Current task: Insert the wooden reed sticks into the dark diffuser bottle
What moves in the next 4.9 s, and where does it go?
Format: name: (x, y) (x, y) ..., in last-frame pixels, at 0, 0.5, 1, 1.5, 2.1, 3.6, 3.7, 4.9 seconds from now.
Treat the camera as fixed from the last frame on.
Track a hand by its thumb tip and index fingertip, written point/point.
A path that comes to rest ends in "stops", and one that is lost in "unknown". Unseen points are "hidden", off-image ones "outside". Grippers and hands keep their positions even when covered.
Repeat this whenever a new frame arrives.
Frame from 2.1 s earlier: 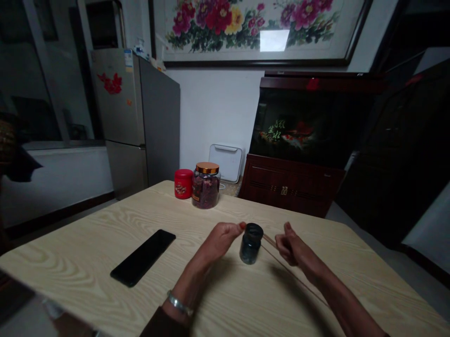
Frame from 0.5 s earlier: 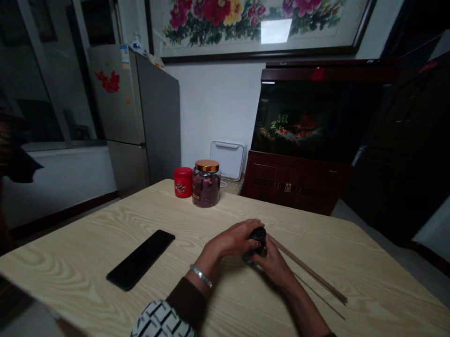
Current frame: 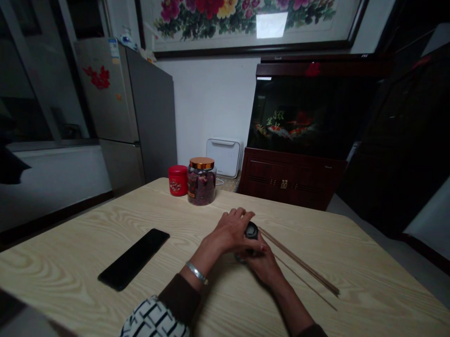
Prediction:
dark glass diffuser bottle: (247, 244) (249, 247) (250, 249) (250, 249) (247, 247) (321, 257) (312, 257) (266, 247)
dark round bottle cap: (251, 229) (253, 235) (254, 237) (254, 233) (225, 247) (217, 263) (214, 262) hidden
bunch of wooden reed sticks: (297, 259) (297, 259) (297, 259) (297, 259) (297, 259) (297, 259) (297, 259) (236, 263)
left hand: (261, 247)/(256, 219) (250, 253)/(262, 223) (248, 248)/(262, 229) (252, 241)/(258, 227) (233, 260)/(223, 238) (246, 269)/(252, 269) (243, 268)/(248, 268) (235, 249)/(232, 247)

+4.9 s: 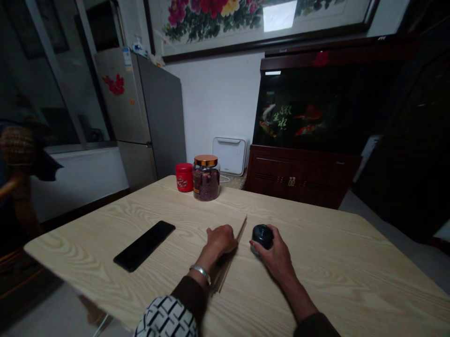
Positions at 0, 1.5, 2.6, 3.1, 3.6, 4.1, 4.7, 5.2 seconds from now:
wooden reed stick: hidden (243, 186) (259, 199) (254, 198) stops
wooden reed stick: hidden hidden hidden hidden hidden (237, 239) (236, 230) (230, 259)
left hand: (234, 242)/(232, 240) (247, 191)/(244, 190) (261, 214)/(261, 214) (236, 256)/(237, 241) (227, 240)/(227, 240) (242, 245)/(239, 237) (230, 226)/(233, 225) (223, 247)/(229, 246)

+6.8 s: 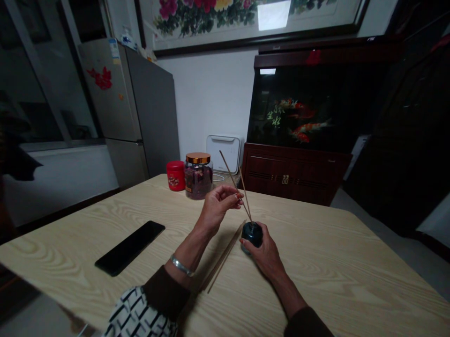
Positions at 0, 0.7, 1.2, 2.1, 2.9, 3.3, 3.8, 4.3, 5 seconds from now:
wooden reed stick: (236, 185) (247, 192) (247, 192) (247, 192) hidden hidden hidden hidden hidden
wooden reed stick: hidden hidden (230, 250) (224, 195) (242, 186) (248, 193) hidden hidden hidden
wooden reed stick: hidden hidden hidden hidden hidden hidden (230, 251) (227, 246) (225, 193)
left hand: (241, 195)/(237, 193) (243, 227)/(241, 224) (225, 254)/(224, 250) (229, 200)/(225, 203) (248, 205)/(246, 207) (246, 223)/(246, 224) (227, 257)/(226, 252) (229, 242)/(228, 245) (238, 202)/(233, 203)

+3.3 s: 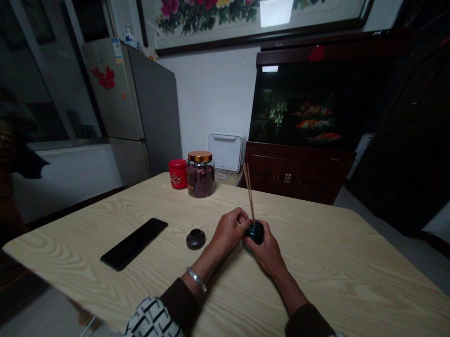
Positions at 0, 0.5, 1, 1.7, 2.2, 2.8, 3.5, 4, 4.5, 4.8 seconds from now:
wooden reed stick: hidden (232, 248) (228, 244) (227, 191) (234, 190) (253, 192) hidden hidden hidden hidden
wooden reed stick: hidden hidden hidden hidden hidden (235, 242) (232, 235) (237, 212) (236, 185) (241, 185)
left hand: (248, 221)/(247, 222) (229, 255)/(228, 250) (230, 239)/(229, 243) (239, 200)/(234, 201) (247, 206)/(244, 207) (239, 249)/(233, 243) (227, 247)/(226, 244) (238, 210)/(236, 212) (241, 193)/(240, 194) (246, 198)/(245, 199)

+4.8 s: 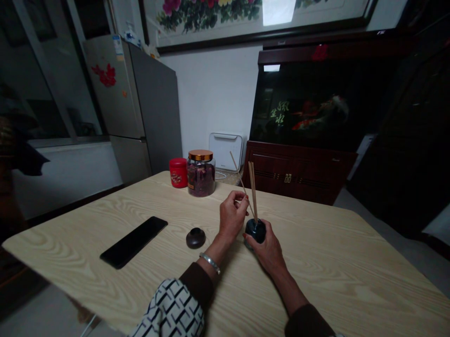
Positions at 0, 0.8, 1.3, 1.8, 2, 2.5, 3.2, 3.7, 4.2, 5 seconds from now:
dark glass diffuser bottle: (255, 232) (254, 232) (255, 233) (254, 233) (254, 233) (254, 233) (256, 233) (248, 232) (236, 208) (231, 218)
bunch of wooden reed sticks: (228, 255) (228, 255) (228, 255) (228, 255) (228, 255) (228, 255) (228, 255) (252, 191) (239, 176) (224, 172)
wooden reed stick: hidden (232, 239) (233, 243) (228, 222) (232, 203) (235, 185) (253, 190) hidden hidden hidden
left hand: (247, 197)/(246, 198) (226, 250)/(225, 247) (232, 250)/(230, 243) (225, 224)/(226, 226) (230, 202)/(229, 204) (240, 190)/(237, 191) (254, 216)/(256, 214) (233, 232)/(231, 237) (228, 232)/(228, 237) (229, 251)/(233, 242)
right hand: (248, 234)/(258, 221) (248, 234)/(258, 221) (247, 234)/(257, 221) (247, 233)/(258, 221) (247, 233)/(258, 221) (248, 234)/(258, 221) (247, 234)/(257, 221) (246, 233)/(258, 221) (238, 208)/(249, 203) (249, 243)/(250, 244)

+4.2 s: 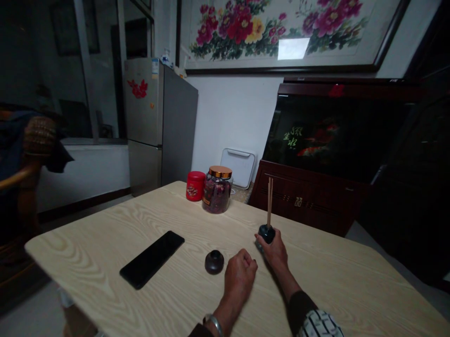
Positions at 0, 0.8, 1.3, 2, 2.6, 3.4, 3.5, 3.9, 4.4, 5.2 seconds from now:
dark glass diffuser bottle: (266, 236) (280, 254) (280, 254) (280, 254) (266, 237) (264, 254) (264, 256) (261, 270) stops
dark round bottle cap: (214, 262) (214, 262) (214, 262) (214, 262) (214, 262) (214, 262) (214, 262) (214, 262) (216, 255) (266, 237)
bunch of wooden reed sticks: (270, 202) (291, 213) (291, 213) (291, 213) (270, 201) (325, 220) (308, 227) (237, 275) (219, 282) (219, 282)
left hand: (252, 260)/(252, 266) (257, 284)/(261, 274) (337, 213)/(307, 140) (273, 237)/(269, 189) (256, 266)/(259, 263) unknown
right hand: (260, 233)/(270, 229) (281, 278)/(280, 278) outside (443, 264)/(395, 195) (262, 235)/(267, 225) (310, 219)/(307, 230) (297, 228)/(296, 240) (232, 263)/(232, 269) (262, 274)/(263, 263) (278, 233)/(265, 222)

